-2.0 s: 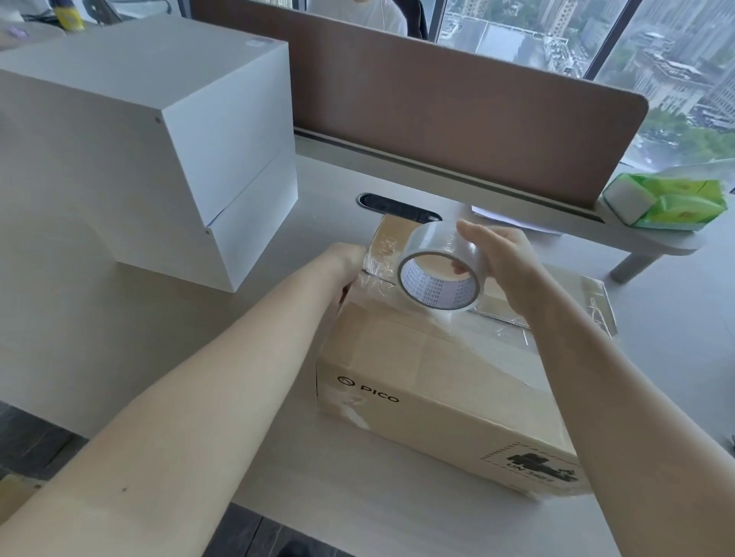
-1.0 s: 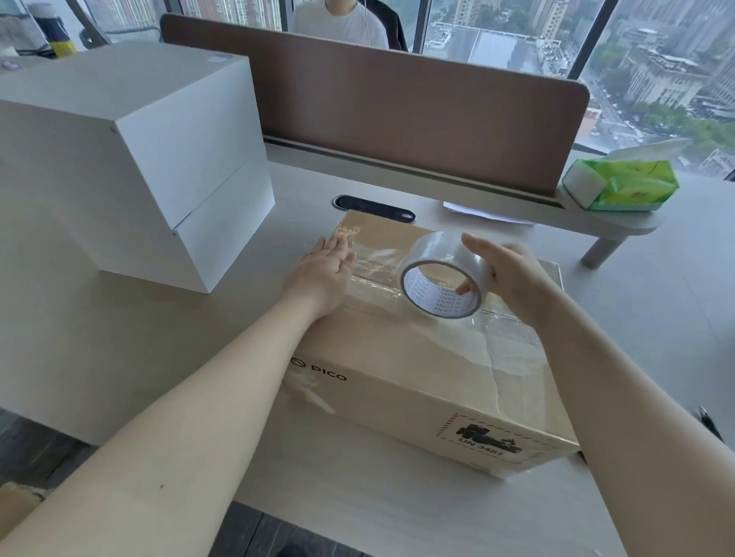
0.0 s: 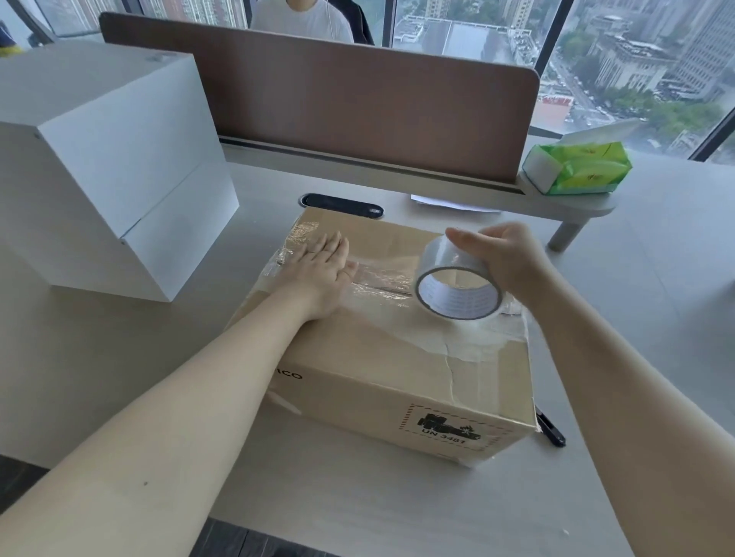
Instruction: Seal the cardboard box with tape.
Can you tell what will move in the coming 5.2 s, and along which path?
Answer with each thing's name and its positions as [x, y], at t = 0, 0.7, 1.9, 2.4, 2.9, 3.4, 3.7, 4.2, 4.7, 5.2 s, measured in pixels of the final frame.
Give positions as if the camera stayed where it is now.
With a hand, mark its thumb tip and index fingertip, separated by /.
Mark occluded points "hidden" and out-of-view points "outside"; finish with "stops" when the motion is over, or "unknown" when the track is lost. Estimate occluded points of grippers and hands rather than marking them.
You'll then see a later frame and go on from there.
roll of clear tape: [459, 281] [480, 274] [558, 311] [577, 348] [552, 363] [555, 353] [563, 364] [566, 375] [566, 377] [566, 386]
left hand: [352, 260]/[344, 234] [378, 256]/[377, 225] [423, 262]/[406, 235] [425, 266]/[406, 234] [425, 274]/[405, 236] [479, 284]/[459, 246] [522, 289]/[504, 251] [516, 278]/[501, 257] [530, 310]/[560, 316] [551, 354]/[520, 349]
right hand: [441, 228]/[489, 255] [485, 235]/[498, 261] [534, 262]/[561, 292] [541, 304]/[587, 326] [528, 322]/[555, 349] [541, 321]/[562, 345] [552, 324]/[580, 352] [549, 337]/[588, 360] [569, 347]/[555, 353] [568, 365]/[590, 374]

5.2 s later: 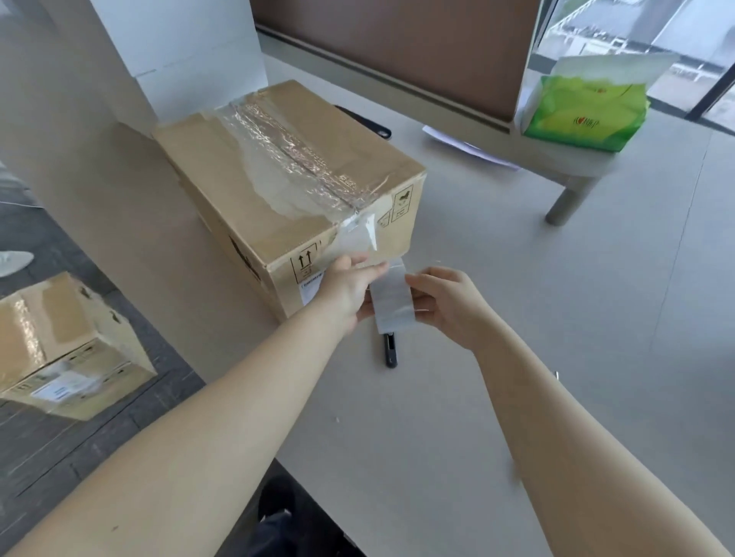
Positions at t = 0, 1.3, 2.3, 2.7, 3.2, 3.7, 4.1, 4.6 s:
roll of clear tape: [392, 297] [393, 297] [392, 291] [390, 291] [388, 291] [385, 315] [410, 288] [504, 228]
black utility knife: [389, 347] [445, 264] [436, 241] [435, 236] [463, 234] [440, 351] stops
left hand: [388, 261]/[376, 255] [397, 274]/[375, 259] [398, 274]/[380, 258] [394, 271]/[375, 253] [396, 276]/[381, 257] [395, 301]/[388, 284] [424, 268]/[422, 246] [520, 204]/[521, 206]
right hand: [402, 278]/[408, 288] [444, 279]/[450, 272] [413, 233]/[394, 228] [409, 229]/[393, 230] [448, 227]/[435, 234] [436, 333]/[439, 334] [443, 244]/[434, 252] [546, 185]/[549, 190]

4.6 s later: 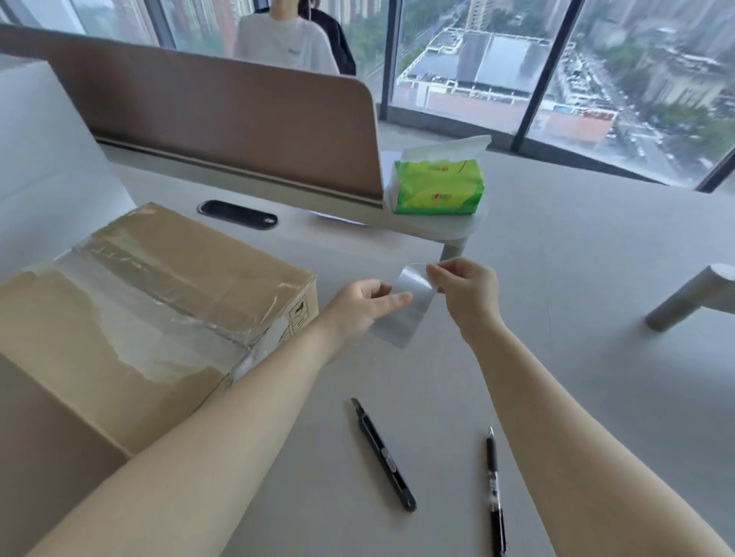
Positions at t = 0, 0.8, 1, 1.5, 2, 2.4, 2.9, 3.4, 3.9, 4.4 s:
roll of clear tape: [402, 315] [408, 297] [413, 296] [422, 295] [430, 271] [423, 266] stops
left hand: [408, 295]/[409, 297] [408, 257]/[396, 276] [413, 257]/[397, 270] [421, 263]/[408, 273] [411, 264]/[413, 270] [273, 263]/[282, 267] [220, 317]/[216, 306] [264, 353]/[218, 303] [255, 350]/[217, 314] [206, 299]/[201, 304]
right hand: [425, 266]/[428, 275] [432, 225]/[429, 228] [435, 221]/[433, 222] [444, 223]/[465, 213] [448, 223]/[450, 222] [326, 282]/[329, 291] [269, 348]/[277, 362] [276, 353]/[284, 367] [260, 344]/[274, 366] [288, 314]/[280, 336]

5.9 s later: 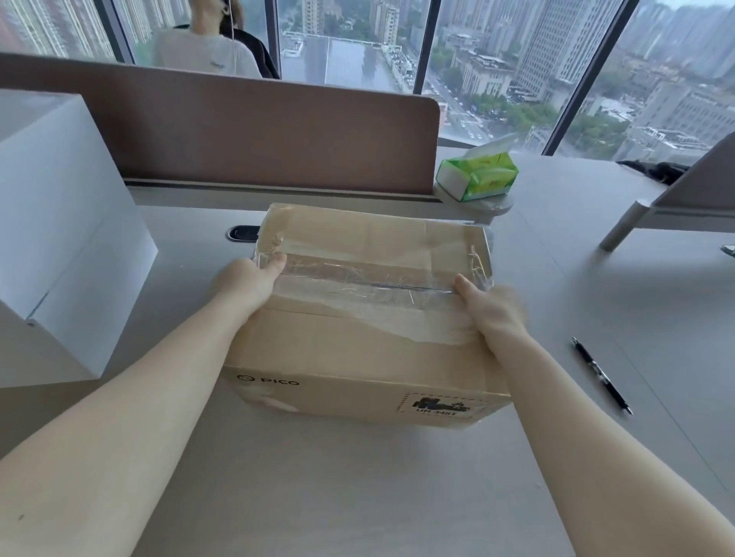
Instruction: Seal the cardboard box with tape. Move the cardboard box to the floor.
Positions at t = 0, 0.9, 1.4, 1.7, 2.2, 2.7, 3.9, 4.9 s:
brown PICO cardboard box: [373, 310] outside hidden hidden hidden hidden hidden hidden
left hand: [279, 252]/[259, 282] [590, 372]/[533, 373] unknown
right hand: [459, 274]/[471, 296] outside unknown

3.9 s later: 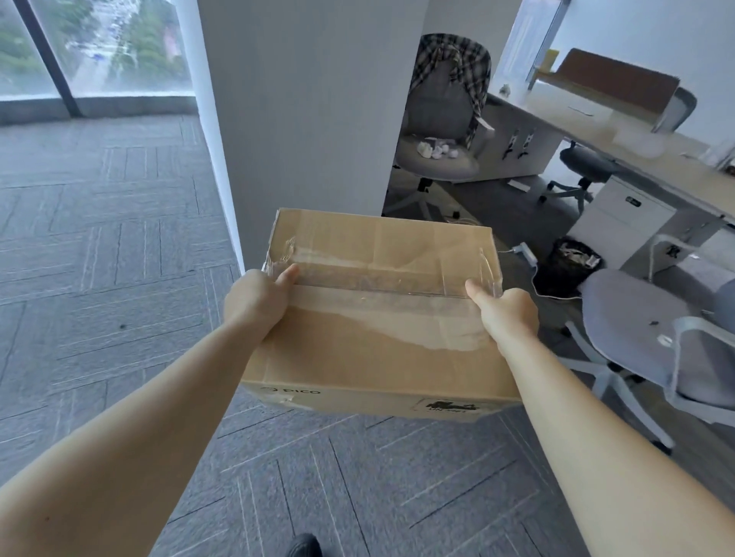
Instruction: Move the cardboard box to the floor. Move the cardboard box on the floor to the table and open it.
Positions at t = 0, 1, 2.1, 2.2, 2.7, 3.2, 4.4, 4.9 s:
brown PICO cardboard box: [382, 310] [363, 225] [325, 315] [324, 316] [327, 307] [327, 307] hidden hidden
left hand: [292, 262]/[277, 300] [314, 228]/[314, 239] [293, 319]/[292, 329] [292, 319]/[288, 331] [299, 305]/[300, 312] [302, 202]/[303, 203] outside unknown
right hand: [469, 276]/[482, 308] [391, 219]/[399, 233] [345, 305]/[352, 311] [344, 305]/[351, 311] [343, 293]/[344, 299] [332, 194]/[330, 197] outside/[49, 478] unknown

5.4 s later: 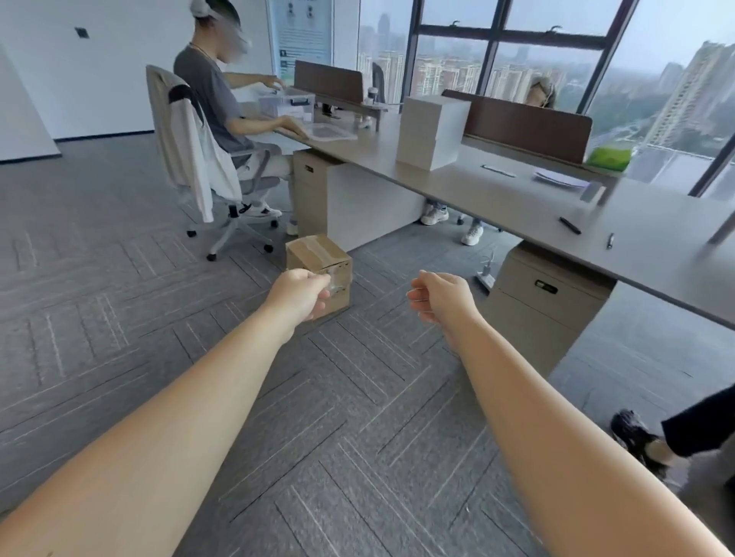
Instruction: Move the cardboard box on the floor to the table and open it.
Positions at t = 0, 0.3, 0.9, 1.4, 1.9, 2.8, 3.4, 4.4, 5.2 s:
brown cardboard box with torn tape marks: [320, 262] [320, 262] [320, 262] [320, 262] [320, 262] [318, 260] [315, 225] [350, 148] [450, 170]
left hand: [326, 271]/[330, 281] [341, 228]/[346, 234] [338, 170]/[342, 173] [333, 174]/[334, 178] [323, 210]/[326, 211] [312, 265]/[308, 270] [308, 226]/[306, 232] [328, 142]/[327, 150] [424, 150]/[423, 156]
right hand: [421, 271]/[413, 285] [421, 227]/[416, 233] [391, 168]/[387, 170] [373, 167]/[373, 167] [357, 203]/[357, 202] [340, 256]/[343, 258] [339, 216]/[341, 219] [374, 138]/[376, 145] [473, 165]/[472, 174]

